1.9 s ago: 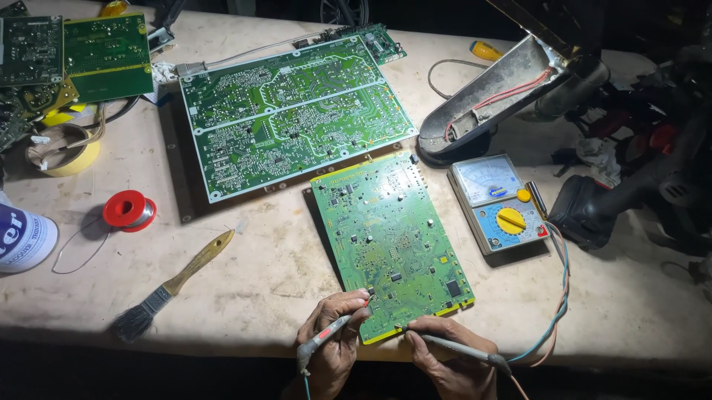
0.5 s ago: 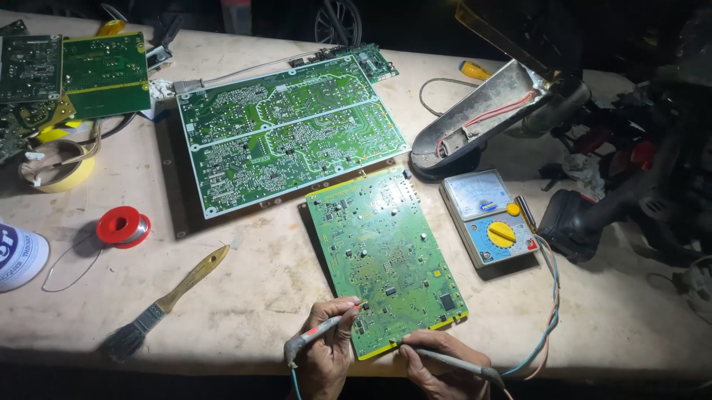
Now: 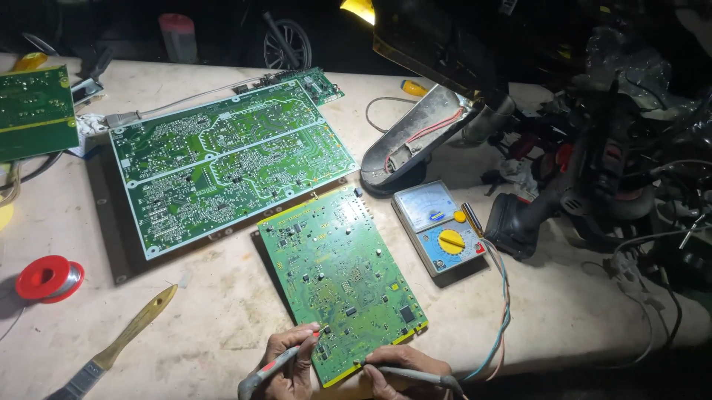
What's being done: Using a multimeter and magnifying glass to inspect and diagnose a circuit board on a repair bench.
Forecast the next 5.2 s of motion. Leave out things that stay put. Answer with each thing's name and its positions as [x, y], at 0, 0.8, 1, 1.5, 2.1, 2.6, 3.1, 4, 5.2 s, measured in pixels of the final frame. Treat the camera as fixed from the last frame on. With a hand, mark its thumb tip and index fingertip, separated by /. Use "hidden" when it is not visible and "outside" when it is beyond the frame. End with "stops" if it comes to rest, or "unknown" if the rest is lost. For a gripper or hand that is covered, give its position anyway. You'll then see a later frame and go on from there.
green circuit board with yellow edges: [340, 282] [340, 282] [340, 282] [340, 282] [340, 282] [344, 281] [346, 284] [339, 292] [305, 311]
red-tipped multimeter probe with blue lead: [276, 364] [278, 374] [283, 391] [286, 392] [264, 386] [233, 334] [231, 337] [230, 335] [156, 346]
black-tipped multimeter probe with orange lead: [412, 374] [414, 375] [414, 375] [415, 373] [455, 370] [444, 332] [443, 341] [440, 325] [409, 313]
left hand: [309, 335]/[310, 333] [314, 345]/[310, 338] [318, 360]/[318, 349] [320, 360]/[320, 349] [286, 350]/[297, 338] [253, 313]/[274, 302] [249, 312]/[268, 301] [249, 308]/[264, 290] [195, 313]/[230, 275]
right hand: [369, 364]/[367, 355] [367, 369]/[367, 359] [369, 368]/[369, 360] [370, 368]/[370, 358] [410, 346]/[408, 330] [422, 308]/[421, 287] [414, 328]/[420, 310] [412, 306]/[412, 287] [401, 309]/[381, 305]

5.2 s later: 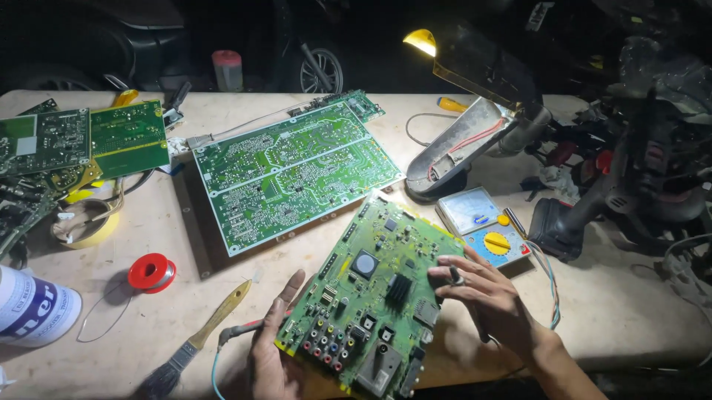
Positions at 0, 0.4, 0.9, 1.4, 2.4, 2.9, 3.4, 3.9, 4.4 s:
green circuit board with yellow edges: [373, 298] [384, 306] [390, 319] [377, 323] [378, 299] [376, 281] [363, 281] [354, 289] [363, 301]
red-tipped multimeter probe with blue lead: [247, 327] [281, 335] [277, 345] [281, 362] [288, 396] [301, 382] [292, 377] [285, 359] [288, 365]
black-tipped multimeter probe with orange lead: [467, 300] [442, 279] [461, 340] [470, 325] [458, 322] [462, 305] [476, 301] [466, 289] [463, 292]
left hand: [279, 298]/[301, 270] [317, 316]/[326, 296] [302, 307]/[313, 289] [345, 398]/[327, 399] [302, 352]/[292, 329] [306, 336]/[296, 318] [300, 333]/[290, 320] [283, 312]/[272, 290] [283, 318]/[274, 298]
right hand: [459, 297]/[440, 293] [445, 284]/[434, 286] [467, 344]/[443, 330] [457, 306]/[450, 281] [457, 307]/[455, 282] [461, 287]/[453, 269] [453, 286]/[446, 269] [427, 265]/[430, 255] [434, 271]/[436, 263]

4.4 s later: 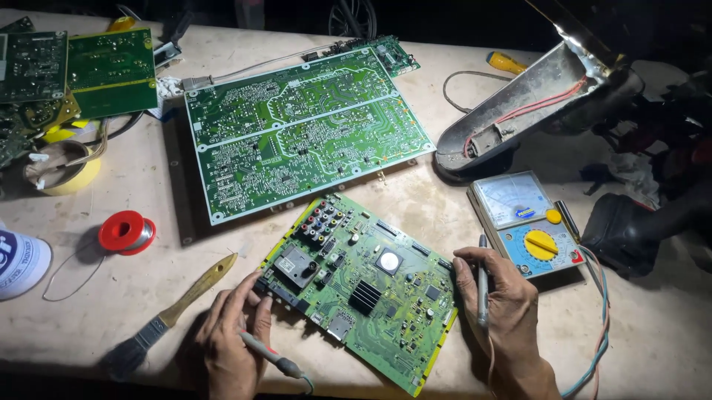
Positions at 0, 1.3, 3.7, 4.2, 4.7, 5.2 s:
green circuit board with yellow edges: [362, 289] [403, 262] [403, 262] [403, 262] [379, 291] [382, 292]
red-tipped multimeter probe with blue lead: [266, 350] hidden hidden hidden [277, 281] [278, 283]
black-tipped multimeter probe with orange lead: [483, 287] hidden [486, 246] stops
black-rimmed magnifying glass: hidden hidden hidden hidden [441, 364] [465, 376]
right hand: [454, 265]/[457, 255] [471, 273]/[469, 219] unknown

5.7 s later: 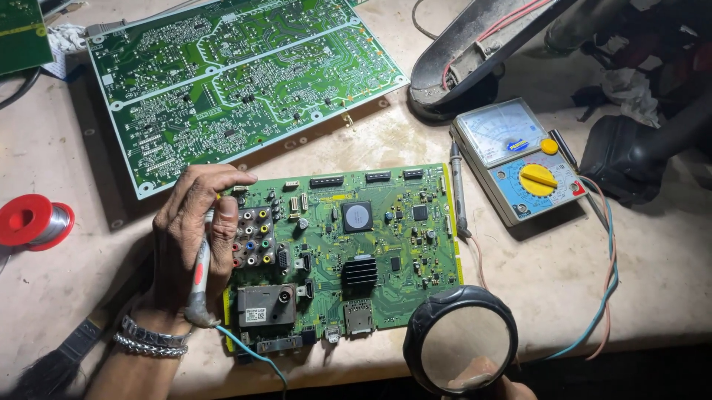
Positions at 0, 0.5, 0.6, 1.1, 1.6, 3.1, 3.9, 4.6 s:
red-tipped multimeter probe with blue lead: [202, 264] [187, 277] [185, 281] [185, 279] [188, 276] [177, 289] [192, 282] [184, 282]
black-rimmed magnifying glass: [452, 332] [456, 323] [455, 317] [458, 306] [442, 298] [381, 301] [370, 275] [426, 272]
left hand: [225, 201]/[251, 186] [206, 208]/[240, 189] [201, 210]/[237, 190] [202, 206]/[234, 186] [205, 207]/[238, 186] [194, 209]/[227, 191] [206, 206]/[232, 191] [200, 207]/[232, 192]

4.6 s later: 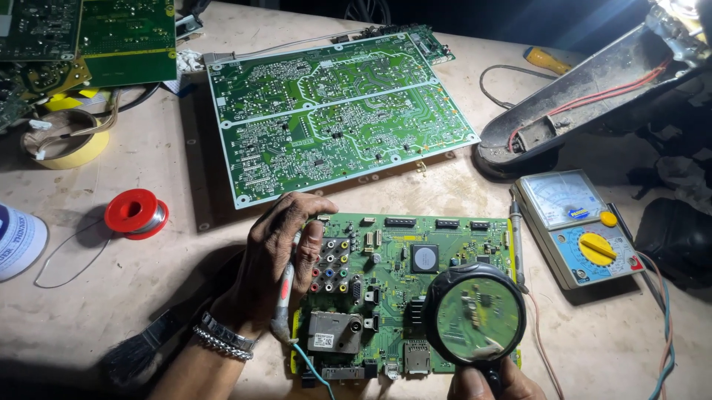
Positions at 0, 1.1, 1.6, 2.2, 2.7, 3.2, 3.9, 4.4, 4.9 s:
black-rimmed magnifying glass: [476, 317] [503, 315] [491, 307] [488, 315] [488, 338] [504, 335] [502, 335] stops
right hand: [463, 366]/[452, 355] [490, 368]/[485, 339] [477, 353]/[473, 325] [489, 364]/[478, 355] [485, 379]/[495, 389] [493, 373]/[519, 396] [489, 377]/[512, 398] stops

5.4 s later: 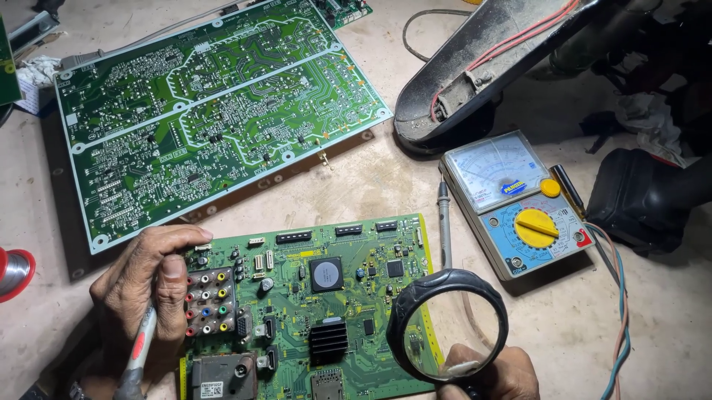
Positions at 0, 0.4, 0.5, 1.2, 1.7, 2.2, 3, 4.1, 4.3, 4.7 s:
green circuit board with yellow edges: [315, 319] [314, 321] [313, 320] [316, 308] [314, 323] [302, 344] [314, 341] [314, 341] [311, 347] [305, 352]
red-tipped multimeter probe with blue lead: [142, 340] [142, 340] [141, 340] [166, 314] [185, 310] [206, 320] hidden [178, 342] [160, 361] [92, 304]
black-tipped multimeter probe with orange lead: [445, 228] [445, 228] [445, 228] [445, 228] [445, 228] [445, 228] [445, 228] [465, 304] [465, 298] [548, 377]
black-rimmed magnifying glass: [448, 328] [448, 327] [448, 326] [600, 337] outside [362, 199] outside stops
left hand: [170, 258]/[204, 241] [170, 258]/[204, 242] [170, 260]/[204, 242] [196, 244]/[219, 233] [198, 249]/[217, 244] [192, 265]/[203, 262] [241, 260]/[246, 256] [192, 269]/[214, 261] [175, 278]/[201, 257] [126, 229]/[182, 239]
right hand: [437, 381]/outside [437, 380]/outside [436, 378]/outside [588, 390]/outside outside [356, 283]/[360, 310] [25, 267]/[78, 232] [468, 304]/[459, 269] [456, 311]/[458, 265] [550, 389]/[513, 359]

